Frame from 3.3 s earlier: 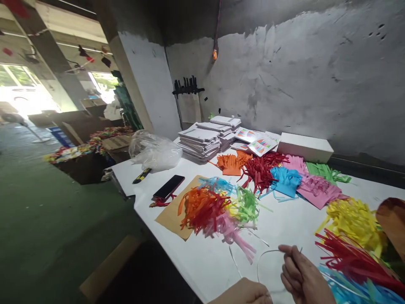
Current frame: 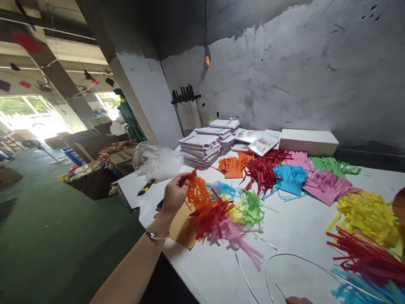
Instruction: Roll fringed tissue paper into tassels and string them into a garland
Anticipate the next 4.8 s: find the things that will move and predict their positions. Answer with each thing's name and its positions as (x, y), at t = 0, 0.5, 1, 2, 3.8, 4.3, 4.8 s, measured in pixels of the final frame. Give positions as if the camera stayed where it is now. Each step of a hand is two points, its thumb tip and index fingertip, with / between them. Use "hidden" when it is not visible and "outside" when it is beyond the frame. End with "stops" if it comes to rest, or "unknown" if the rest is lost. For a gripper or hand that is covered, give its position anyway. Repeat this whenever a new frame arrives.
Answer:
white string with needle: hidden (303, 257) (302, 254) (299, 253) (325, 264) (318, 260) (314, 259)
orange paper tassel: (199, 194) outside outside outside outside stops
green paper tassel: (251, 208) (251, 208) (251, 208) (251, 208) (283, 258) outside (290, 303)
left hand: (193, 180)/(196, 178) (287, 293)/(296, 292) (290, 281)/(290, 288) (293, 293)/outside (285, 250)/(290, 248) (311, 294)/(300, 284) (302, 289)/(295, 279)

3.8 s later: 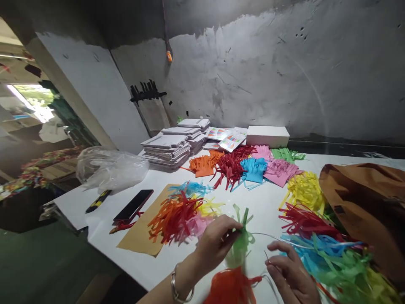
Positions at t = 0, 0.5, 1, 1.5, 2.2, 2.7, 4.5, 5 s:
white string with needle: (266, 236) (260, 233) (258, 234) (258, 233) (256, 232) (258, 233) hidden hidden
green paper tassel: (240, 241) (246, 279) (245, 277) (243, 275) (245, 274) (246, 273) (248, 259) (248, 259)
yellow paper tassel: (210, 208) (210, 208) (210, 208) (210, 208) (210, 208) (210, 208) (194, 203) (195, 211)
left hand: (237, 233)/(242, 230) (252, 262)/(248, 258) (248, 261)/(246, 255) (244, 262)/(247, 256) (243, 266)/(249, 265) (243, 271)/(253, 267) (202, 186)/(202, 182) (195, 183)/(197, 184)
right hand: (270, 265)/(266, 271) (261, 258)/(256, 262) (258, 272)/(254, 283) (258, 275)/(253, 285) (254, 266)/(256, 282) (256, 260)/(258, 272) unknown

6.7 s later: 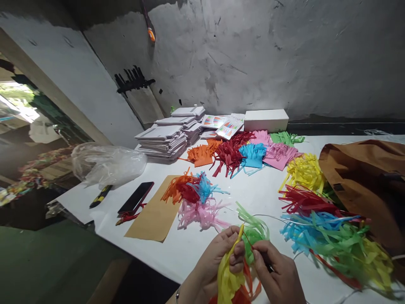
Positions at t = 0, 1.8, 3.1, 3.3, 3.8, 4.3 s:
yellow paper tassel: (229, 270) (255, 285) stops
pink paper tassel: (201, 214) (213, 220) (220, 276) (222, 275) (225, 272) hidden
left hand: (241, 233)/(239, 239) (210, 233)/(223, 231) (238, 232)/(235, 242) (238, 236)/(238, 236) (237, 235)/(239, 236) unknown
right hand: (255, 253)/(251, 258) (258, 243)/(258, 244) (259, 251)/(254, 252) (260, 251)/(254, 253) (260, 252)/(256, 255) (260, 256)/(255, 260)

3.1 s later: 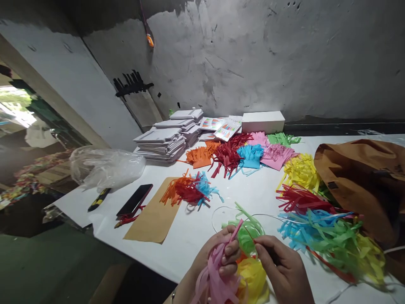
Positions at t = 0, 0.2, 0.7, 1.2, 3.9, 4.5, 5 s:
pink paper tassel: (218, 272) (219, 271) (223, 268) hidden (222, 228) stops
red paper tassel: (189, 190) (189, 190) (189, 190) (189, 190) (234, 257) (232, 268) (230, 273)
right hand: (256, 247)/(251, 249) (256, 247)/(251, 249) (257, 248)/(253, 252) (256, 252)/(252, 256) (256, 249)/(249, 249) (256, 254)/(247, 250) (254, 252)/(248, 259)

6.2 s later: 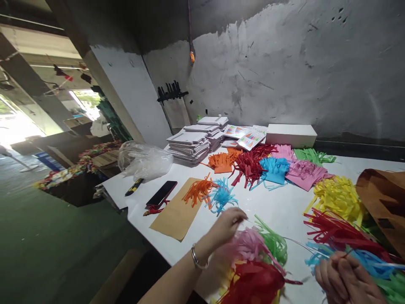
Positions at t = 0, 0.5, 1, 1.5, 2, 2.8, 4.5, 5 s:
white string with needle: (294, 241) (297, 242) (301, 243) (305, 244) (306, 244) (302, 242) hidden hidden
blue paper tassel: (222, 196) (223, 200) (232, 260) (246, 289) (247, 289) (256, 275) (254, 239) (254, 239)
orange paper tassel: (200, 192) (200, 192) (200, 192) (200, 192) (200, 192) (200, 192) (244, 278) (255, 288)
left hand: (244, 222)/(251, 225) (227, 192)/(227, 192) (241, 230)/(238, 232) (262, 255)/(256, 259) (262, 257)/(256, 259) (265, 276)/(273, 280) (252, 245)/(250, 247) (262, 254)/(263, 252)

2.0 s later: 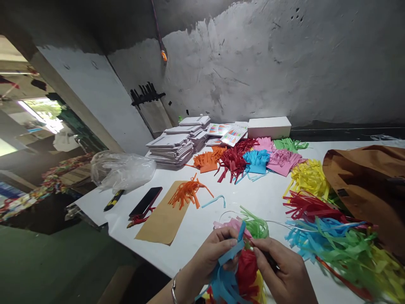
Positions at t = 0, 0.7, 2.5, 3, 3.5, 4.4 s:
blue paper tassel: (226, 273) (235, 259) (229, 227) stops
orange paper tassel: (187, 192) (187, 192) (224, 264) (234, 271) (227, 272) (234, 274)
left hand: (239, 241)/(236, 246) (244, 258)/(252, 260) (229, 233)/(230, 236) (239, 240)/(242, 238) (233, 237)/(235, 237) (244, 245)/(242, 250)

